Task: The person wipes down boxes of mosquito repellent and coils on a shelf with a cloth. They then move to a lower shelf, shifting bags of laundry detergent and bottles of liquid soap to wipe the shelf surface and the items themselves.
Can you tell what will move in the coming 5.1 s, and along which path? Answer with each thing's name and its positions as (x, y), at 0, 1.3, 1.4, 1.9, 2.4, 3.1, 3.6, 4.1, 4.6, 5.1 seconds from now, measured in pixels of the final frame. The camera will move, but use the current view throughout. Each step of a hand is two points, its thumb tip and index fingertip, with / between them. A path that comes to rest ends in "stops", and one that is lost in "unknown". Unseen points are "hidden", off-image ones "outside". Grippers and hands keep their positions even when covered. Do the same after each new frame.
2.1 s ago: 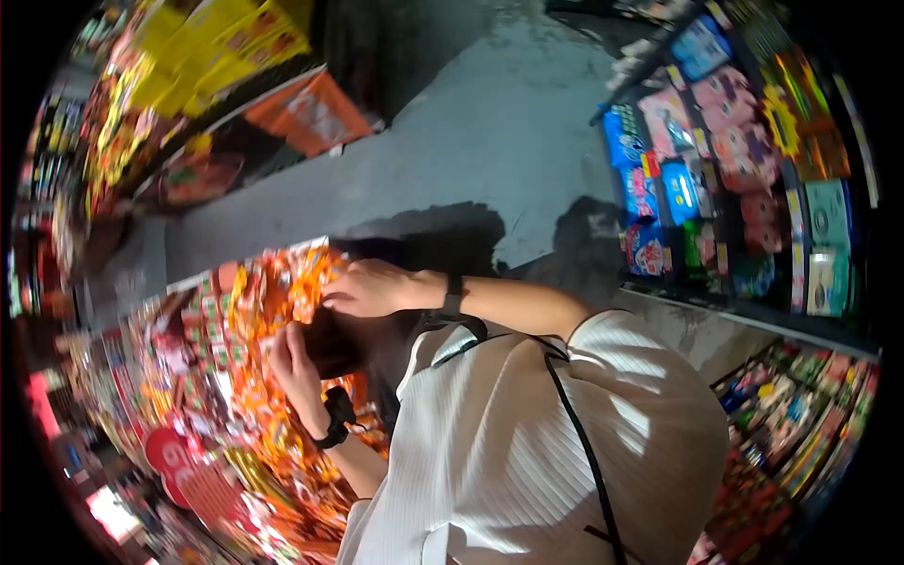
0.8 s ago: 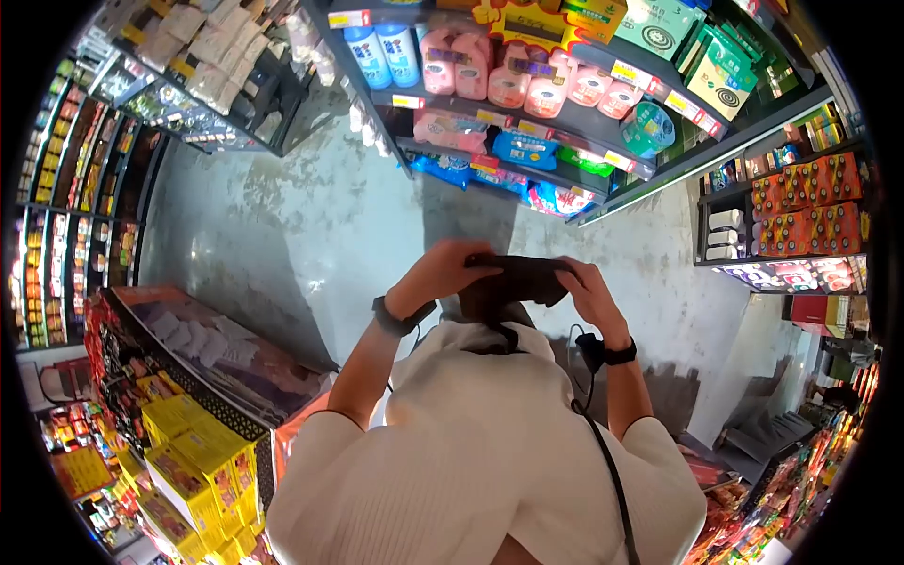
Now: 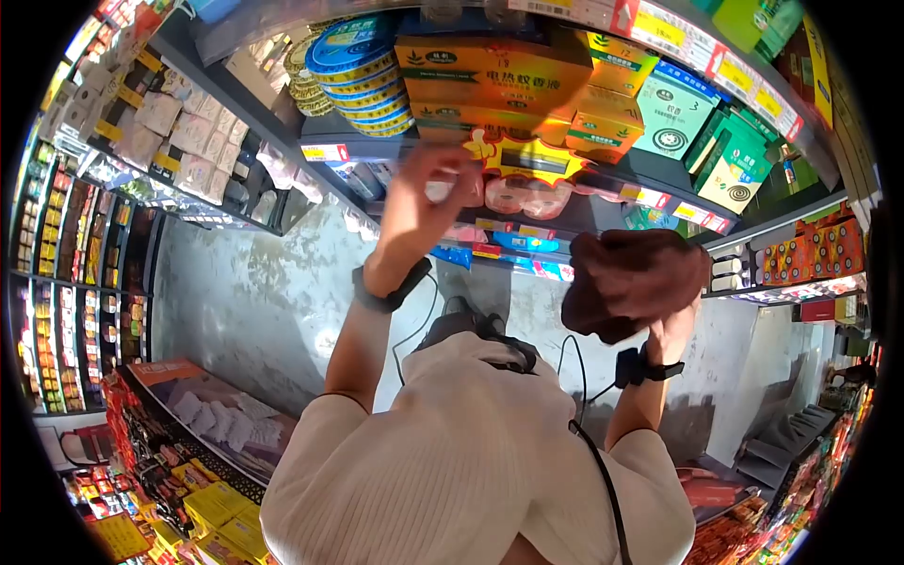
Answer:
brown cloth: (629, 280) (581, 110) (579, 111) (548, 103) (578, 135) (622, 161) (733, 212) (656, 168) (647, 170) (642, 166)
left hand: (467, 178)/(467, 154) (441, 70)/(430, 44) (441, 69)/(429, 43) (440, 70)/(430, 42) (441, 67)/(429, 43) (443, 71)/(429, 38) (598, 238)/(616, 210) (631, 226)/(644, 196) (634, 222)/(647, 192) (629, 223)/(640, 196)
right hand: (683, 271)/(678, 246) (579, 106)/(583, 84) (579, 103)/(582, 83) (551, 100)/(559, 74) (585, 110)/(608, 96) (652, 144)/(657, 134) (766, 197)/(759, 178) (656, 175)/(651, 164) (656, 176)/(657, 173) (649, 168)/(645, 159)

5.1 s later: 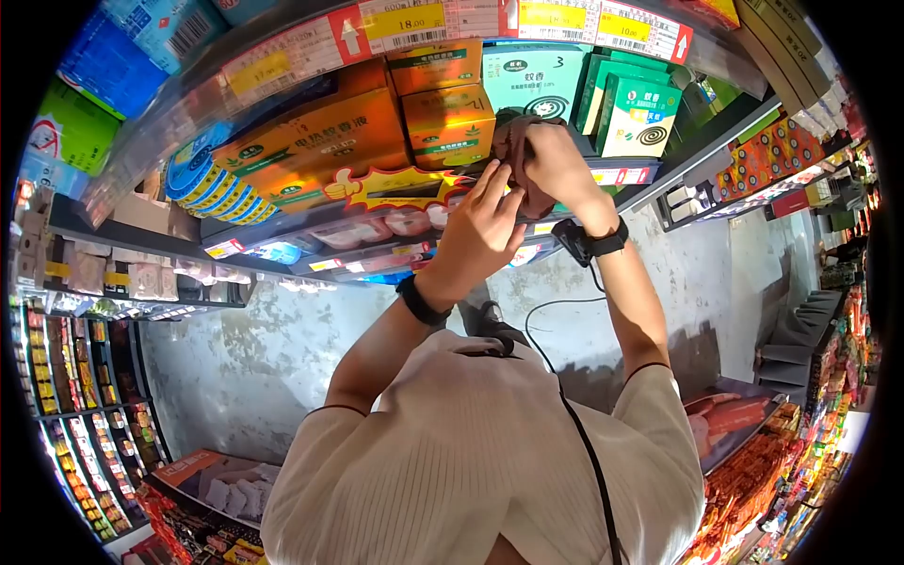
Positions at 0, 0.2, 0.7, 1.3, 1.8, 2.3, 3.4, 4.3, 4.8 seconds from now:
brown cloth: (520, 153) (546, 151) (517, 151) (530, 164) (581, 161) (479, 327) (141, 236) (306, 77) (349, 56)
left hand: (520, 221)/(522, 189) (519, 226)/(520, 193) (521, 227)/(520, 198) (523, 217)/(516, 181) (566, 198)/(544, 153) (365, 380)/(362, 389) (77, 236)/(91, 199) (262, 107)/(260, 105) (287, 71)/(279, 67)
right hand: (528, 151)/(521, 144) (552, 138)/(539, 127) (520, 146)/(509, 136) (542, 142)/(529, 135) (585, 175)/(591, 146) (488, 323)/(626, 295) (136, 166)/(95, 160) (389, 20)/outside (450, 9)/outside

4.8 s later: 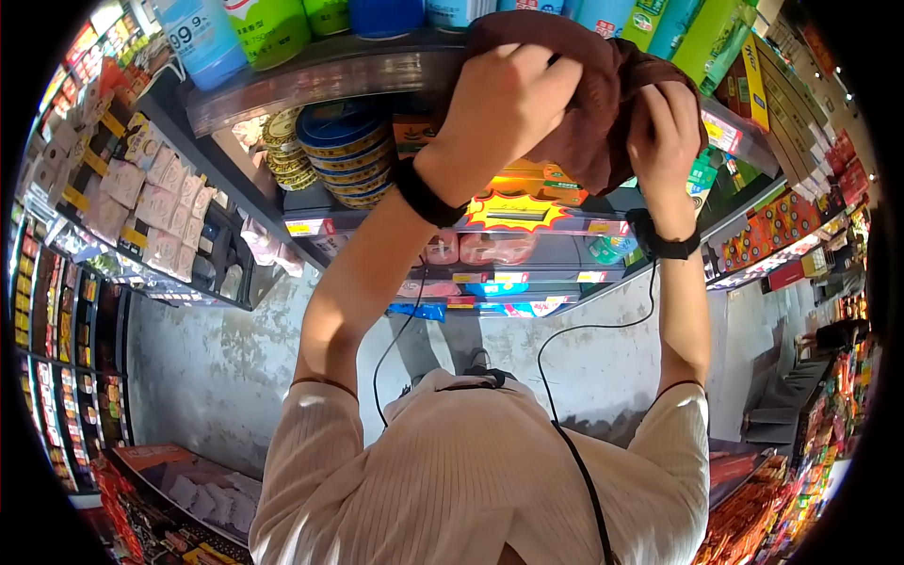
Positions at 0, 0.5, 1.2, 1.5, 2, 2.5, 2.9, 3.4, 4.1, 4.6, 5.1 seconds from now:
brown cloth: (593, 99) (386, 110) (620, 134) (556, 125) (467, 130) (691, 145) (564, 132) (309, 125) (297, 150) (293, 178) (326, 216)
left hand: (553, 85)/(556, 81) (341, 135)/(314, 98) (587, 149)/(586, 153) (504, 143)/(513, 116) (402, 110)/(374, 60) (670, 166)/(673, 148) (537, 142)/(540, 89) (288, 144)/(262, 106) (135, 514)/(148, 544) (121, 483)/(133, 471) (339, 286)/(348, 286)
right hand: (644, 96)/(644, 81) (459, 112)/(427, 95) (682, 149)/(682, 140) (603, 146)/(605, 124) (550, 109)/(542, 97) (715, 161)/(718, 158) (619, 121)/(621, 110) (376, 121)/(351, 110) (315, 130)/(299, 122) (293, 178)/(290, 143) (319, 230)/(318, 212)

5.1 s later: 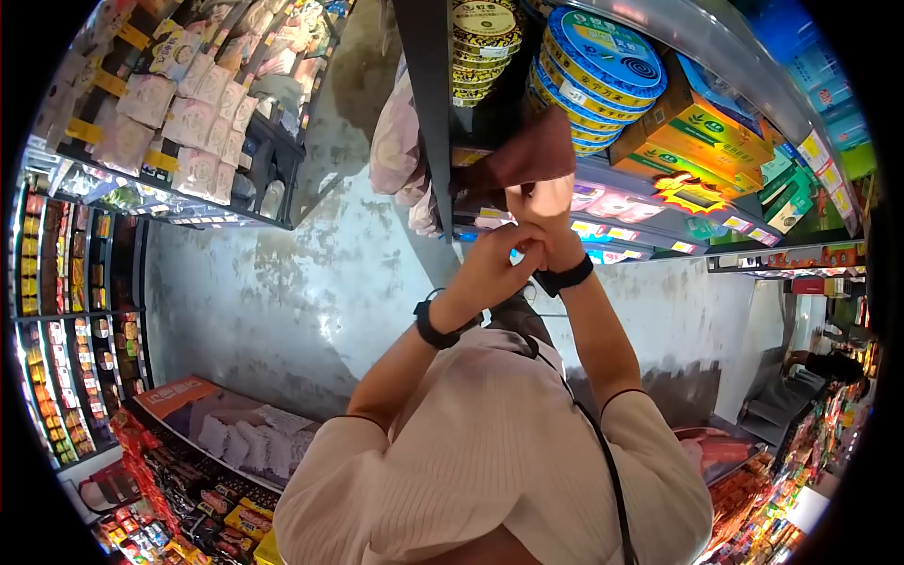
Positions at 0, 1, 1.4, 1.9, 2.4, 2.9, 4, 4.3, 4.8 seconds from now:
brown cloth: (525, 155) (586, 105) (580, 102) (581, 108) (580, 109) (582, 118) (512, 130) (489, 113) (487, 111)
left hand: (541, 247)/(549, 248) (550, 105)/(539, 92) (549, 78)/(541, 51) (577, 22)/(566, 11) (592, 30)/(592, 11) (586, 46)/(593, 19) (502, 171)/(511, 145) (488, 189)/(485, 148) (447, 206)/(423, 156)
right hand: (507, 169)/(517, 147) (588, 95)/(616, 69) (572, 80)/(602, 35) (590, 70)/(614, 35) (599, 37)/(606, 42) (599, 45)/(609, 40) (517, 152)/(501, 126) (488, 145)/(472, 123) (479, 142)/(472, 126)

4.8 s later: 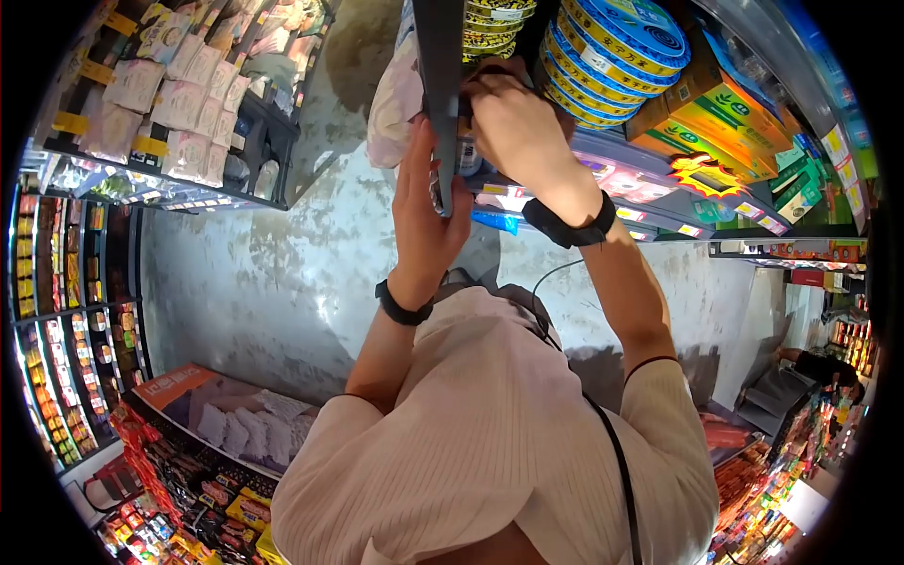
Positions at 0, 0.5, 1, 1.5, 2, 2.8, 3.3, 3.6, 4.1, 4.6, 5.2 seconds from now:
brown cloth: (497, 78) (498, 75) (500, 78) (514, 117) (530, 261) (553, 262) (651, 275) (692, 242) (675, 204) (674, 205) (662, 200)
left hand: (454, 180)/(428, 124) (481, 179)/(451, 114) (484, 185)/(460, 119) (506, 209)/(488, 148) (518, 254)/(517, 235) (520, 247)/(519, 234) (665, 272)/(674, 264) (690, 241)/(682, 236) (690, 259)/(679, 239) (676, 276)/(669, 262) (682, 290)/(673, 281)
right hand: (488, 111)/(481, 93) (484, 115)/(482, 95) (480, 117)/(480, 92) (525, 160)/(514, 142) (558, 253)/(555, 237) (593, 283)/(597, 270) (653, 286)/(642, 274) (704, 242)/(699, 235) (655, 199)/(653, 192) (658, 209)/(653, 200) (663, 211)/(658, 206)

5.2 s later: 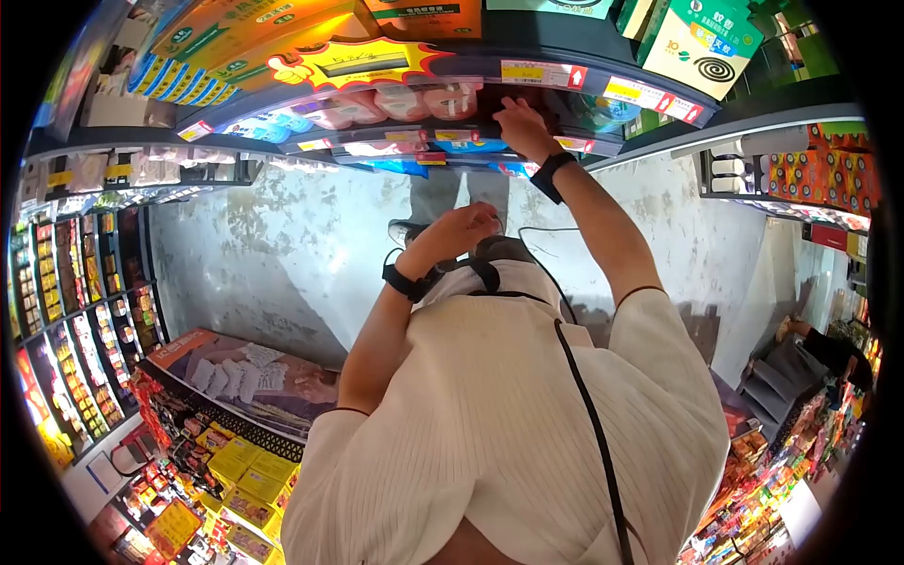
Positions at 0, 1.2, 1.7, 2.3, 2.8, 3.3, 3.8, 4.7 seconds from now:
brown cloth: (506, 110) (519, 112) (366, 207) (308, 183) (207, 104) (235, 100) (126, 166) (220, 205)
round blue mosquito coil tin: (187, 36) (187, 36) (187, 36) (187, 36) (182, 34) (168, 73) (168, 165) (194, 194)
left hand: (495, 223)/(493, 211) (455, 247)/(456, 236) (342, 204)/(354, 185) (223, 182)/(236, 193) (149, 95)/(119, 82) (127, 139)/(105, 130) (113, 203)/(117, 182) (137, 219)/(147, 195)
right hand: (508, 124)/(503, 119) (538, 113)/(530, 97) (382, 203)/(366, 183) (314, 164)/(311, 144) (201, 108)/(206, 68) (227, 86)/(244, 49) (141, 186)/(119, 161) (226, 212)/(208, 174)

